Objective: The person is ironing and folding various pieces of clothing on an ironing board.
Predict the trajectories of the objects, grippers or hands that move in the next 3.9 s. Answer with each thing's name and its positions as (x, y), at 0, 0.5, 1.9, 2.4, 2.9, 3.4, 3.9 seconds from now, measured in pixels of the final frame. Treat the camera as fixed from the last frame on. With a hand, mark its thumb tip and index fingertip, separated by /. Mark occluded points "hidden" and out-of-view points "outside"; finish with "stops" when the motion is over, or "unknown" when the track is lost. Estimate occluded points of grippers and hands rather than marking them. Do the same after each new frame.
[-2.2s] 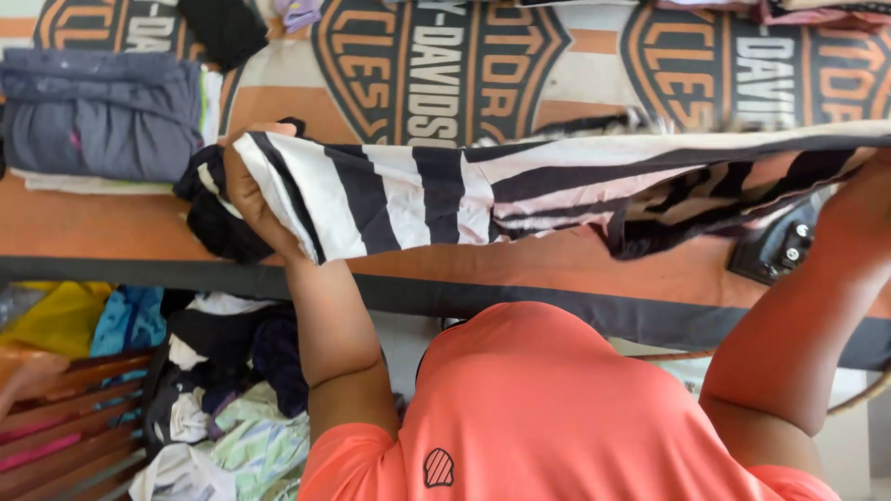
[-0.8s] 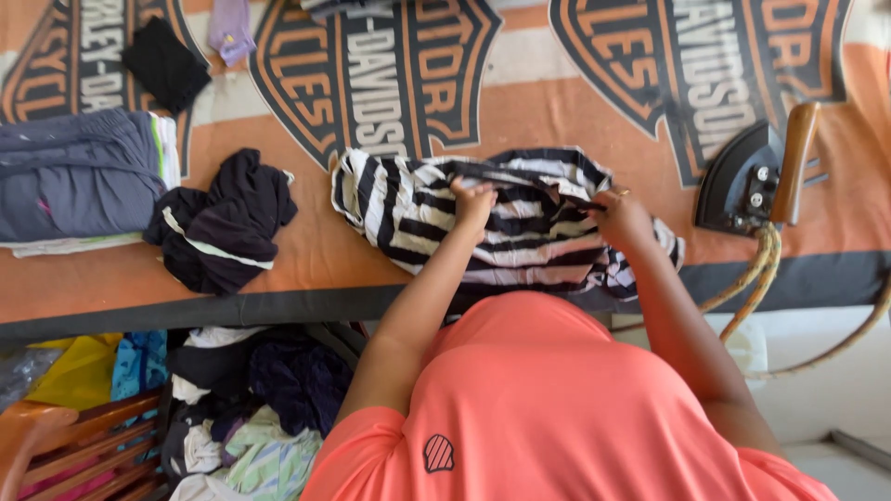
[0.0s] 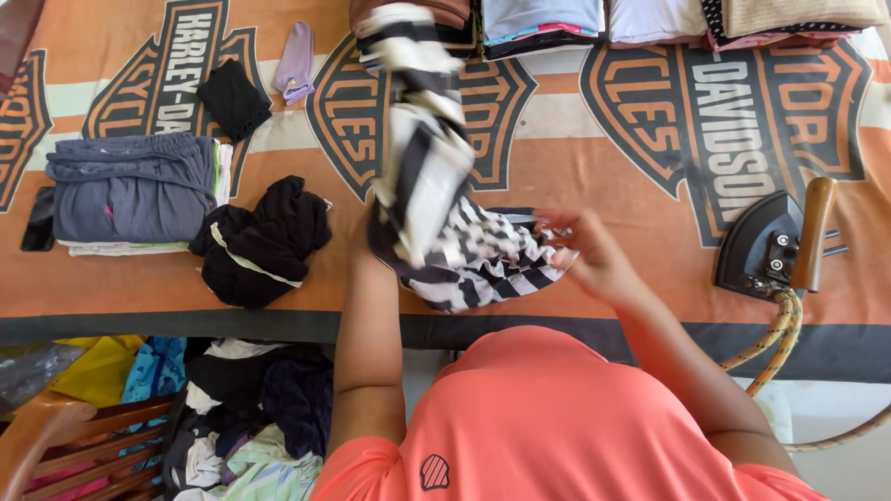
black and white striped T-shirt: (445, 216) (516, 215) (651, 218) (582, 221) (488, 76) (453, 173) (462, 195)
left hand: (490, 236)/(469, 212) (461, 290)/(458, 271) (415, 220)/(404, 220) (410, 131)/(391, 109) (322, 148)/(292, 139) (465, 251)/(455, 246) (479, 284)/(473, 291)
right hand: (549, 259)/(544, 219) (610, 171)/(613, 163) unknown

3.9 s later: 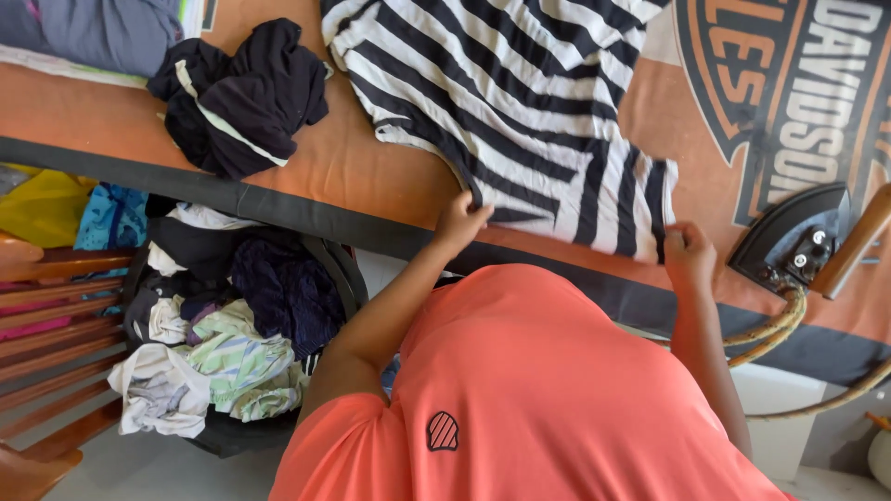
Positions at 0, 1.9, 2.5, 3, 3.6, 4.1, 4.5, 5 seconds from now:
black and white striped T-shirt: (501, 97) (551, 137) outside (522, 53) (524, 47) (522, 51) (516, 63) (516, 68)
left hand: (495, 209)/(487, 215) outside outside (377, 139)/(384, 130) (500, 188)/(491, 174) (493, 189)/(489, 183) (492, 189)/(487, 185) (483, 196)/(471, 195)
right hand: (676, 236)/(667, 231) outside (887, 120)/outside (660, 212)/(655, 205) (636, 176)/(641, 176) (621, 177)/(628, 168) (666, 183)/(667, 182) (656, 213)/(659, 221)

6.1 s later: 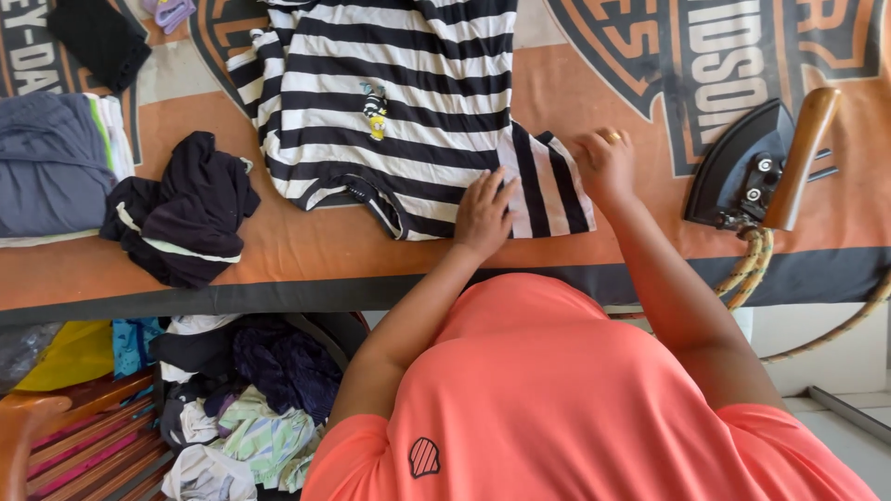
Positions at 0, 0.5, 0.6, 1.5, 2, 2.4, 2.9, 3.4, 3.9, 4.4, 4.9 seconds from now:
left hand: (513, 214)/(516, 176) (537, 230)/(533, 184) (550, 239)/(557, 194) (579, 239)/(578, 232) (578, 239)/(600, 221) (543, 199)/(544, 161) (549, 213)/(544, 165) (547, 215)/(544, 166) (549, 221)/(544, 167) (550, 221)/(544, 164) (541, 223)/(547, 184)
right hand: (571, 145)/(573, 142) (580, 112)/(590, 119) (575, 116)/(587, 124) (576, 128)/(567, 122) (588, 122)/(575, 125) (592, 114)/(577, 117) (600, 139)/(602, 134) (584, 206)/(601, 211) (567, 188)/(577, 164) (544, 179)/(553, 137) (700, 160)/(749, 117)

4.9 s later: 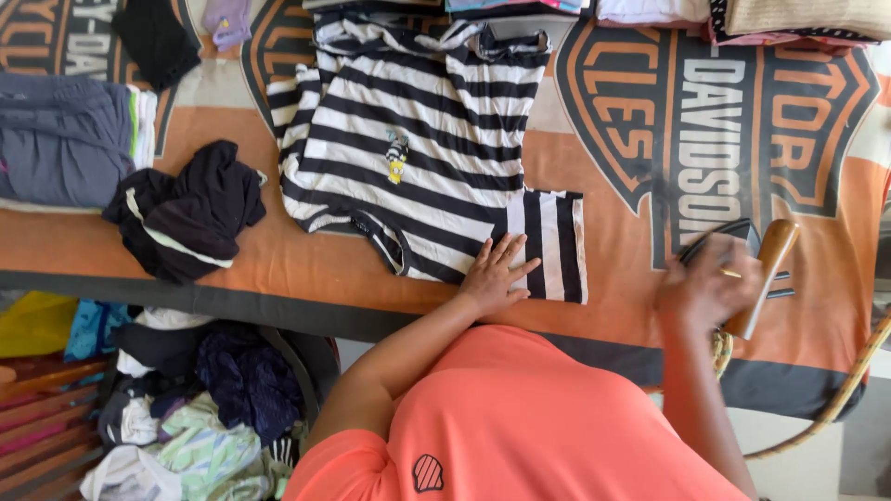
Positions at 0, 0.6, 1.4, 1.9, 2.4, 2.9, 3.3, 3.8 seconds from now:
black and white striped T-shirt: (418, 146) (412, 179) (400, 169) (416, 156) (400, 159) (347, 190) (344, 181) (385, 217)
black iron with wooden handle: (738, 271) (622, 277) (436, 271) (575, 224) (673, 244) (689, 231) stops
left hand: (527, 292)/(538, 258) (405, 283)/(401, 276) (330, 263)/(323, 252) (400, 275)/(381, 267) (349, 278)/(337, 272) (290, 297)/(279, 310) (278, 292)/(274, 290) (199, 298)/(191, 284)
right hand: (677, 265)/(723, 238) (664, 302)/(661, 273) (445, 276)/(441, 268) (602, 225)/(605, 207) (711, 275)/(710, 252) (710, 226)/(751, 203) (476, 179)/(479, 169) (639, 228)/(634, 236)

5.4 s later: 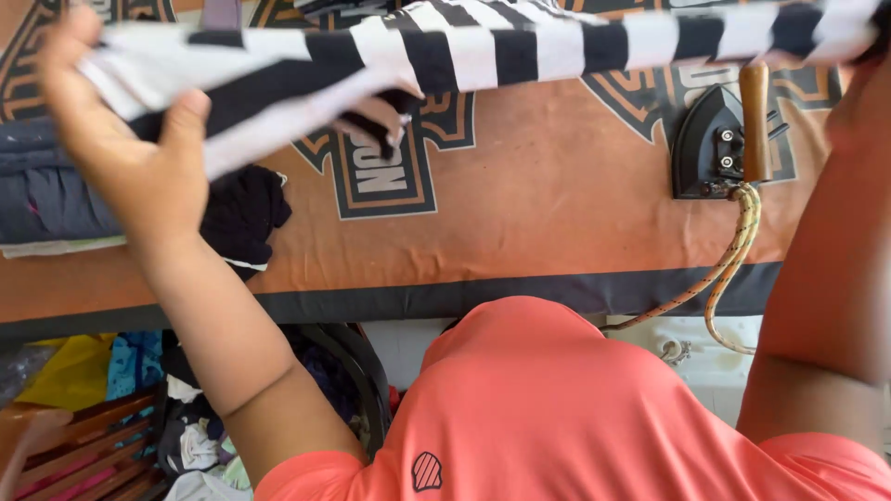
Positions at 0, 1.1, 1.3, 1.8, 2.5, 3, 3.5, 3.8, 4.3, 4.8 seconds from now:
black and white striped T-shirt: (473, 56) (486, 182) (480, 163) (480, 163) (458, 134) (459, 144) (471, 145) (472, 132) stops
left hand: (190, 99)/(81, 20) (409, 252)/(381, 225) (415, 236)/(389, 208) (353, 144)/(336, 140) (312, 70)/(283, 45) (336, 81)/(332, 82) (339, 75)/(319, 77) (310, 77)/(308, 79) (312, 105)/(326, 90) (449, 174)/(434, 139)
right hand: outside/(884, 9) (600, 204)/(590, 194) (568, 182)/(584, 152) (574, 173)/(603, 142) (568, 170)/(598, 141) (547, 26)/(573, 27) (588, 3)/(599, 6) (588, 0)/outside (593, 19)/outside (572, 139)/(584, 107)

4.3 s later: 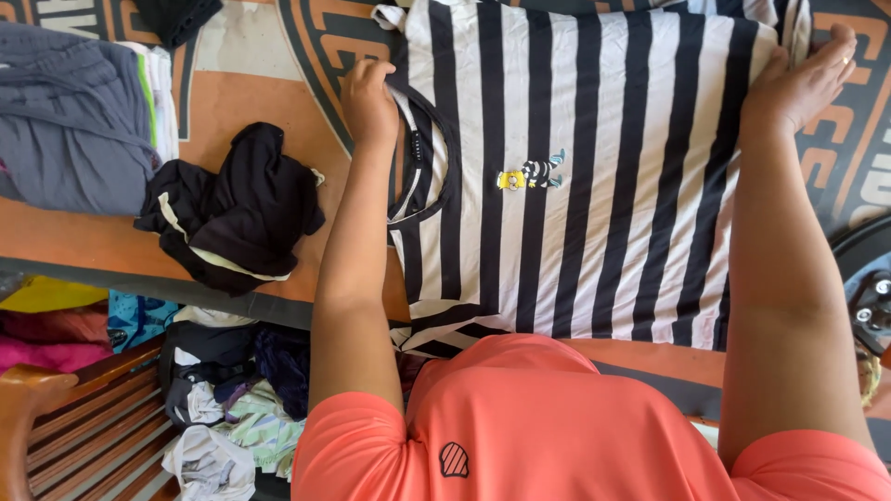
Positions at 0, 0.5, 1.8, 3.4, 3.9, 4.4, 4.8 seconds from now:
black iron with wooden handle: (866, 289) (866, 289) (866, 289) (866, 289) (835, 264) (827, 276) (549, 260)
left hand: (369, 87)/(391, 69) (526, 229)/(519, 179) (573, 308)/(583, 252) (447, 245)/(428, 204) (441, 245)/(423, 203) (434, 244)/(412, 206) (377, 245)/(339, 218)
right hand: (792, 59)/(830, 29) (693, 226)/(727, 193) (726, 254)/(740, 258) (706, 252)/(757, 221) (839, 304)/(843, 309) (809, 309)/(855, 270) (582, 280)/(581, 246)

